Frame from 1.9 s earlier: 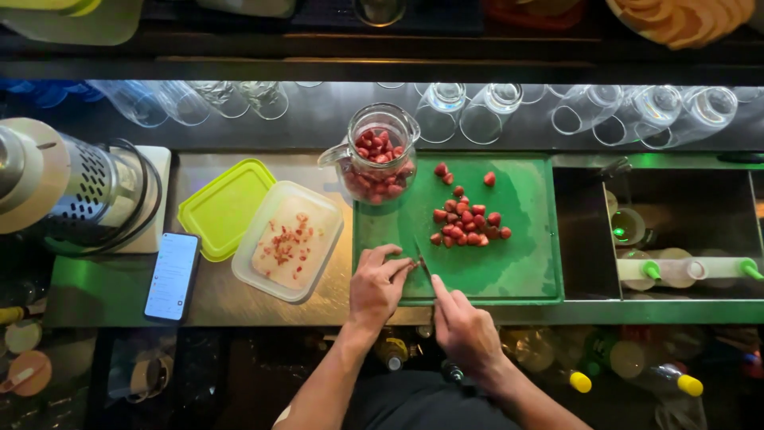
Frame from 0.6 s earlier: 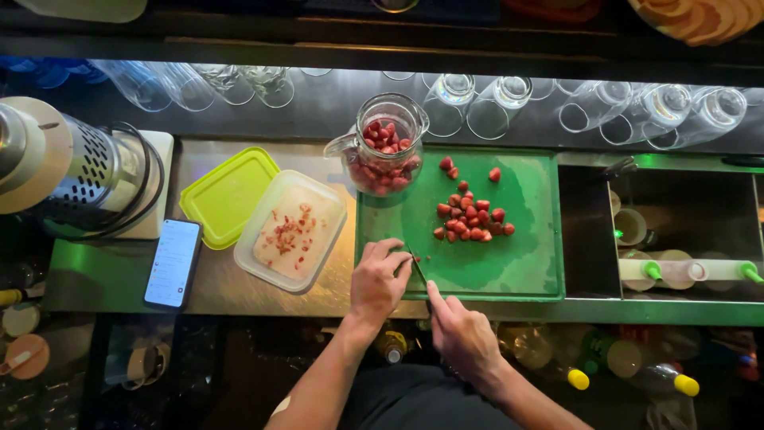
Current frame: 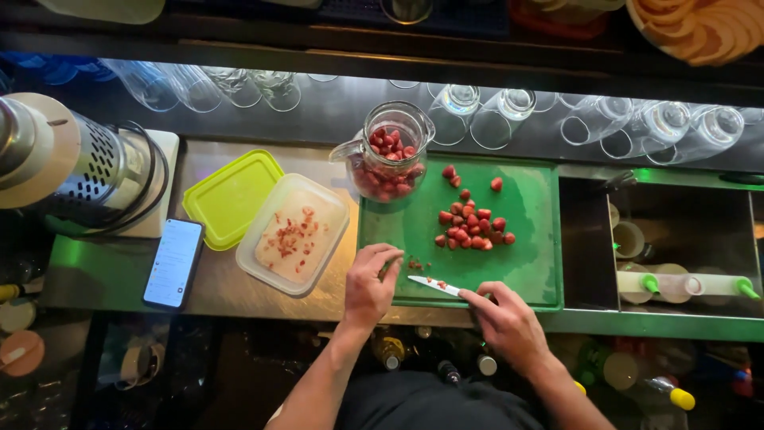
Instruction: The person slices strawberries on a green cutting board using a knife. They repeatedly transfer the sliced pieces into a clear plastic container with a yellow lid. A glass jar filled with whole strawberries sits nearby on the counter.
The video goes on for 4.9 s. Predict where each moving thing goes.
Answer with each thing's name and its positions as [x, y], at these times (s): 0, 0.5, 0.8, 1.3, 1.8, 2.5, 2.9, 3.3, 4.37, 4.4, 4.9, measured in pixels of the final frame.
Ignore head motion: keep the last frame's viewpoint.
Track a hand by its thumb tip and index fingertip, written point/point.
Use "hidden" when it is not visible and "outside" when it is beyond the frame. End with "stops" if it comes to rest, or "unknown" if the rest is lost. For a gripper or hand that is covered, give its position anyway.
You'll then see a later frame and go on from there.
small paring knife: [451, 290] [440, 262] [416, 245] [352, 243] [440, 275] [441, 248] [439, 244] [402, 245] [387, 248] [395, 249] [486, 287]
diced strawberry piece: [418, 265] [418, 253] [392, 238] [288, 242] hidden hidden hidden hidden hidden hidden hidden
left hand: [399, 260]/[401, 252] [379, 260]/[384, 253] [366, 286]/[370, 275] [310, 263]/[296, 226] [368, 254]/[371, 243] [386, 229]/[403, 204] [378, 233]/[394, 211] [362, 260]/[378, 226] [322, 280]/[305, 247] [327, 281]/[309, 250] [375, 255]/[373, 237]
right hand: [475, 307]/[463, 291] [465, 272]/[447, 263] [447, 260]/[422, 244] [378, 253]/[362, 240] [458, 286]/[449, 272] [458, 263]/[448, 246] [456, 257]/[445, 245] [421, 263]/[408, 243] [403, 261]/[397, 245] [408, 263]/[403, 247] [499, 307]/[493, 290]

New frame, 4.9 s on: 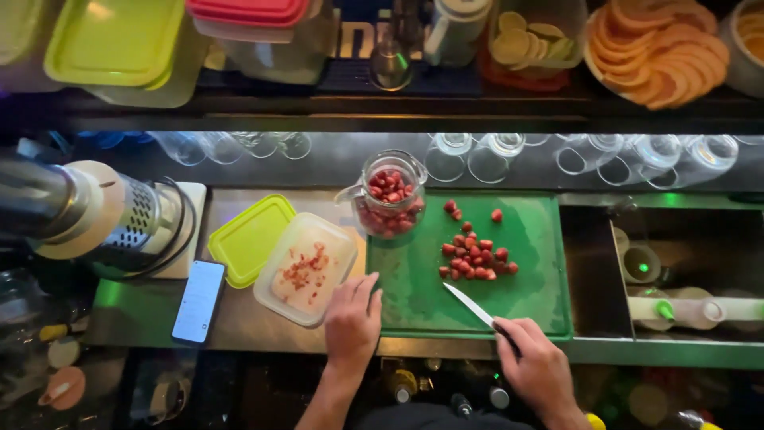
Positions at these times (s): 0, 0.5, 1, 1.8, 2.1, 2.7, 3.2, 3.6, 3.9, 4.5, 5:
small paring knife: [486, 319] [484, 324] [477, 329] [502, 329] [498, 340] [436, 320] [429, 321] [437, 331] [430, 324] [422, 321] [439, 333]
small red strawberry: [444, 271] [444, 271] [444, 271] [447, 275] [417, 300] [404, 300] [404, 300] [403, 300] [404, 304] [401, 304] [407, 299]
left hand: [377, 291]/[375, 274] [394, 275]/[405, 269] [400, 281]/[411, 269] [448, 284]/[450, 276] [426, 308]/[423, 301] [408, 308]/[401, 300] [405, 305]/[402, 304] [404, 306]/[400, 301] [404, 307]/[401, 303] [401, 307]/[400, 304] [389, 310]/[387, 302]
right hand: [499, 338]/[493, 322] [496, 344]/[492, 326] [490, 347]/[487, 329] [518, 356]/[516, 339] [512, 367]/[509, 348] [456, 348]/[441, 318] [450, 352]/[432, 320] [463, 366]/[442, 331] [453, 357]/[435, 323] [442, 350]/[424, 317] [466, 360]/[441, 330]

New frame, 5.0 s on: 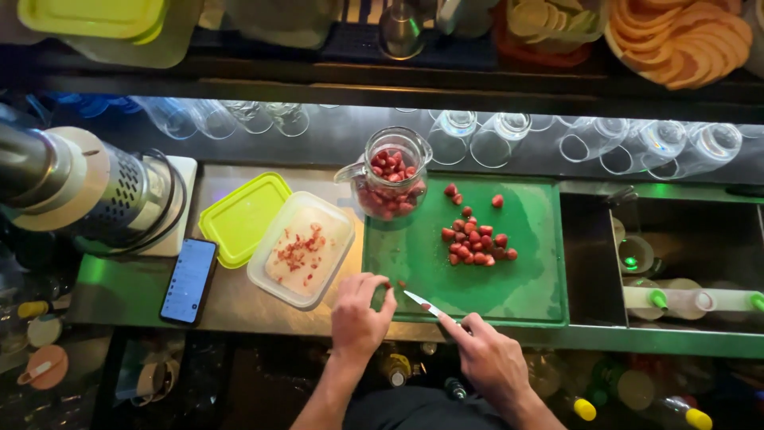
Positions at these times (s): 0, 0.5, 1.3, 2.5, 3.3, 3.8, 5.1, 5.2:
small paring knife: [438, 314] [448, 309] [469, 317] [444, 307] [443, 309] [446, 307] [447, 319] [447, 317]
strawberry slice: [426, 307] [435, 303] [413, 297] [410, 295] [408, 296] [410, 295] [418, 293] [420, 290]
left hand: [388, 290]/[387, 282] [406, 285]/[407, 274] [402, 310]/[409, 298] [414, 313]/[409, 299] [410, 313]/[409, 302] [410, 308]/[408, 299] [420, 294]/[419, 286] [421, 296]/[417, 283]
right hand: [464, 341]/[440, 311] [472, 335]/[456, 312] [497, 341]/[478, 320] [475, 327]/[447, 306] [471, 326]/[446, 307] [475, 326]/[447, 306] [464, 345]/[453, 316] [464, 345]/[452, 313]

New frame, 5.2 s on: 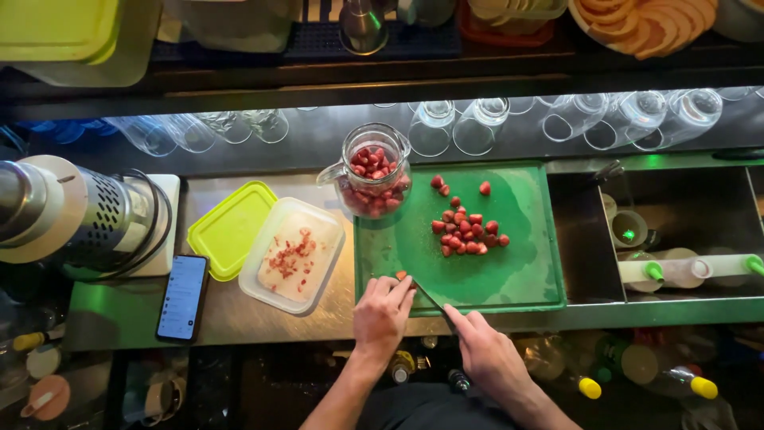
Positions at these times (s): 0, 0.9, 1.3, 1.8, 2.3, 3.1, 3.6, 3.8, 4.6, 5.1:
small paring knife: [442, 309] [427, 303] [429, 311] [430, 310] [424, 305] [443, 302] [440, 279] [396, 277] [415, 267] [448, 300]
strawberry slice: [412, 285] [411, 287] [412, 284] [411, 283] [411, 283] [410, 285] [411, 264] [359, 265] hidden hidden
left hand: [413, 291]/[408, 279] [413, 290]/[412, 289] [412, 289]/[410, 288] [409, 291]/[406, 287] [409, 291]/[407, 290] [378, 290]/[381, 282] [379, 307]/[379, 295] [397, 322]/[389, 284] [300, 316]/[294, 299] [374, 295]/[366, 278]
right hand: [461, 337]/[446, 305] [443, 341]/[431, 304] [445, 350]/[435, 314] [445, 347]/[435, 312] [439, 342]/[428, 307] [461, 320]/[447, 300] [465, 299]/[446, 278] [423, 293]/[403, 277] [430, 284]/[421, 270] [461, 316]/[452, 303]

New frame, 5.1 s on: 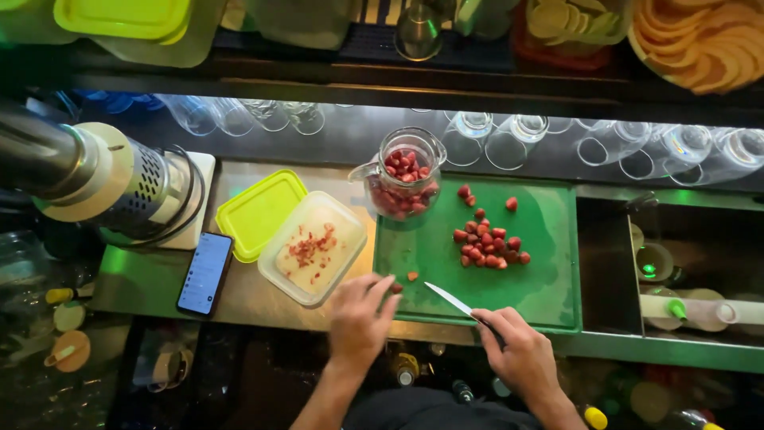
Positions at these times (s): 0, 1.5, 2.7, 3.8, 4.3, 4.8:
small paring knife: [468, 311] [475, 302] [471, 307] [469, 310] [478, 313] [451, 307]
small red strawberry: [412, 276] [431, 289] [430, 290] [432, 291] [434, 282] [434, 283]
left hand: [396, 296]/[390, 278] [437, 293]/[436, 288] [435, 293]/[430, 293] [435, 292]/[429, 282] [438, 289]/[431, 269] [436, 285]/[432, 276]
right hand: [480, 329]/[472, 314] [506, 327]/[476, 300] [501, 332]/[473, 304] [500, 335]/[469, 307] [484, 338]/[481, 310] [460, 342]/[455, 306]

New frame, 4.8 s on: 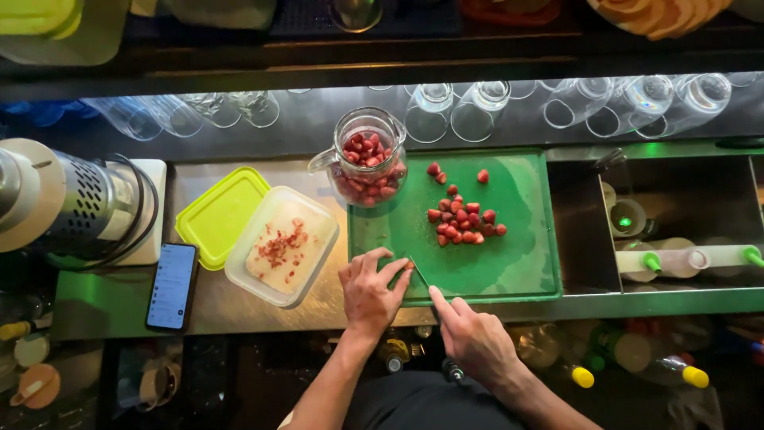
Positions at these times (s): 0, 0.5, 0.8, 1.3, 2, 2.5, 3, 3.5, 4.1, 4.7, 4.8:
small paring knife: [429, 288] [426, 283] [423, 286] [421, 286] [418, 286] [428, 297] [430, 278] [366, 257] [422, 272] [416, 253] [413, 244]
small red strawberry: [409, 266] [407, 264] [407, 264] [405, 264] [405, 266] [410, 269] [402, 266] [332, 251] hidden hidden hidden
left hand: [411, 269]/[405, 260] [408, 267]/[403, 262] [408, 269]/[404, 263] [405, 269]/[402, 264] [403, 270]/[401, 267] [401, 268]/[397, 265] [371, 273]/[376, 264] [381, 310]/[368, 270] [307, 295]/[290, 271] [319, 304]/[310, 288] [321, 308]/[311, 290]
right hand: [441, 322]/[432, 287] [439, 317]/[429, 283] [434, 317]/[426, 283] [435, 318]/[423, 285] [431, 316]/[420, 283] [445, 325]/[434, 299] [452, 291]/[437, 273] [385, 267]/[374, 258] [438, 287]/[428, 273] [430, 265]/[418, 252] [428, 256]/[416, 243]

